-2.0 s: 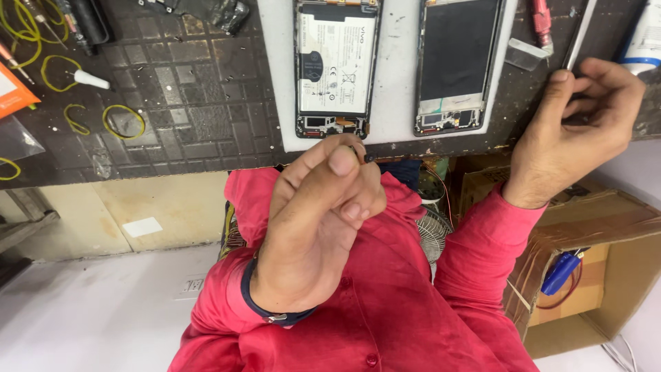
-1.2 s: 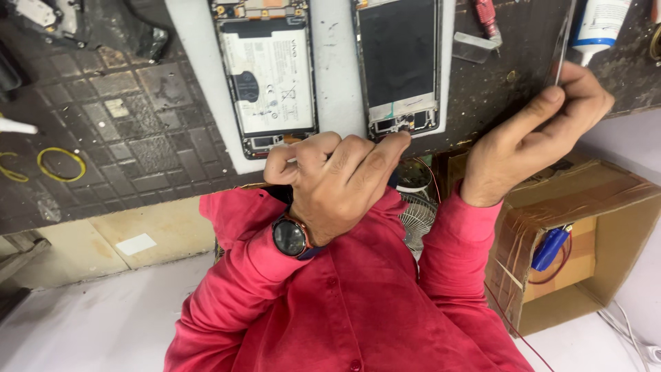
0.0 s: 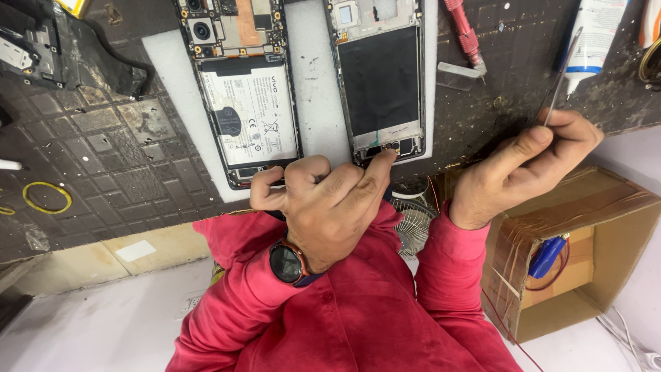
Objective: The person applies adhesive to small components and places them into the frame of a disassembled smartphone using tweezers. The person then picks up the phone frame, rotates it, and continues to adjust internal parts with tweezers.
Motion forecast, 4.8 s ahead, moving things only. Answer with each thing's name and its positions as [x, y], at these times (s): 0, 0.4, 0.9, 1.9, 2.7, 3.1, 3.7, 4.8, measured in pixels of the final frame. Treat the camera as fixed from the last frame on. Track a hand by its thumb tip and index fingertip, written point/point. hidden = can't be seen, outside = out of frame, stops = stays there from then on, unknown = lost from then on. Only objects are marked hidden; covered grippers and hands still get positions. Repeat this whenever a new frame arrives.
metal tweezers: [564, 74] [589, 132] [563, 173] [481, 179] [475, 177] [474, 174] [481, 180] [469, 193]
left hand: [379, 167]/[387, 160] [374, 172]/[389, 156] [380, 168]/[379, 155] [379, 171]/[374, 155] [379, 168]/[375, 152] [379, 169]/[375, 152] [373, 168]/[382, 151] [379, 164]/[383, 146]
right hand: [551, 127]/[543, 119] [582, 137]/[575, 117] [536, 167]/[521, 151] [433, 165]/[446, 162] [435, 162]/[446, 162] [435, 158]/[444, 159] [445, 161]/[453, 164] [430, 167]/[448, 166]

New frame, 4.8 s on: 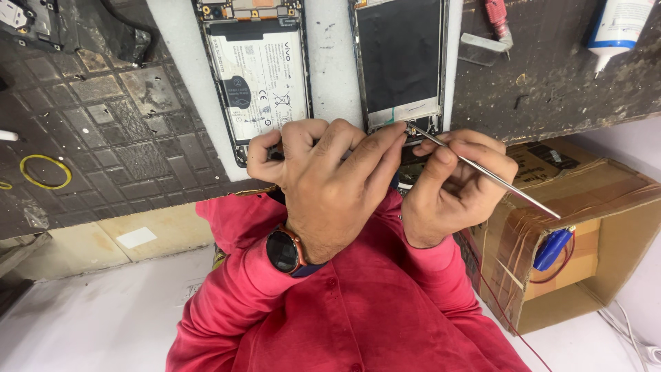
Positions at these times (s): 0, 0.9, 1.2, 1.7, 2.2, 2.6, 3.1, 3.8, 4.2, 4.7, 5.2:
metal tweezers: [485, 172] [484, 172] [485, 173] [499, 166] [485, 169] [500, 170] [500, 163] [488, 159] [490, 162] [502, 155] [546, 163]
left hand: [391, 140]/[396, 120] [397, 136]/[390, 126] [396, 135]/[391, 122] [397, 144]/[399, 126] [394, 147]/[396, 119] [395, 148]/[391, 122] [387, 154]/[375, 129] [384, 153]/[369, 127] [383, 151]/[369, 128] [376, 163]/[361, 137] [350, 260]/[337, 265]
right hand: [444, 145]/[464, 144] [442, 146]/[462, 144] [442, 142]/[459, 143] [463, 145]/[478, 141] [443, 141]/[458, 139] [458, 149]/[472, 145] [450, 145]/[462, 140] [435, 136]/[447, 132] [434, 131]/[443, 132] [459, 136]/[471, 131] [512, 133]/[520, 126]

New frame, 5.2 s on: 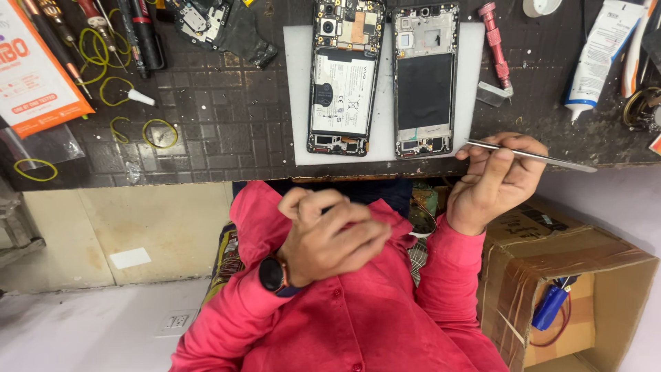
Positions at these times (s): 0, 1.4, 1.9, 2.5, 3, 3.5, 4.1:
metal tweezers: [531, 156] [567, 42] [556, 49] [542, 58] stops
small circuit board with blue wire: hidden hidden hidden hidden [460, 152] [433, 150] [434, 147]
left hand: [388, 230]/[380, 229] [224, 223]/[260, 229] [267, 175]/[279, 185] [270, 179]/[278, 186] [379, 191]/[374, 185] [415, 161]/[415, 145] [419, 151]/[425, 130]
right hand: [506, 147]/[511, 144] [566, 47]/[593, 22] unknown

